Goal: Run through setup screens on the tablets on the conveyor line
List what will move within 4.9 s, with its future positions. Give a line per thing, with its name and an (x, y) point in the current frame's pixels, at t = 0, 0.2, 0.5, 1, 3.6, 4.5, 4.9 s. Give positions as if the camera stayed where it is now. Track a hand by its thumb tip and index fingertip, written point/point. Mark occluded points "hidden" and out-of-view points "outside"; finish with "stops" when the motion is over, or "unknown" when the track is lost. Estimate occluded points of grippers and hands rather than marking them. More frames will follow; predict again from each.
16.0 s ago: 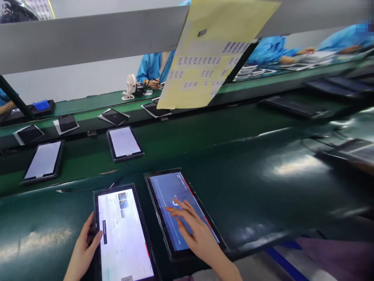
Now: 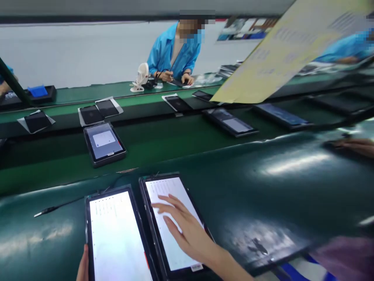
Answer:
black tablet: (174, 222) (174, 227) (178, 233) (194, 230) (185, 218) (187, 220) (193, 233)
black tablet: hidden (119, 239) (121, 247) (118, 246) (126, 231) (126, 232) (125, 235)
right hand: (166, 214)/(154, 211) (176, 235)/(159, 234) (160, 242)/(153, 248) (179, 241)/(172, 247) (210, 204)/(196, 201) (210, 204)/(196, 198) (214, 229)/(197, 215)

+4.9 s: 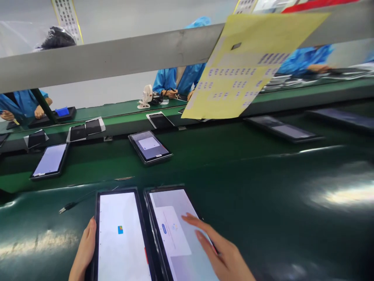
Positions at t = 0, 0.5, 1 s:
right hand: (198, 233)/(186, 220) (179, 242)/(166, 230) (179, 246)/(171, 238)

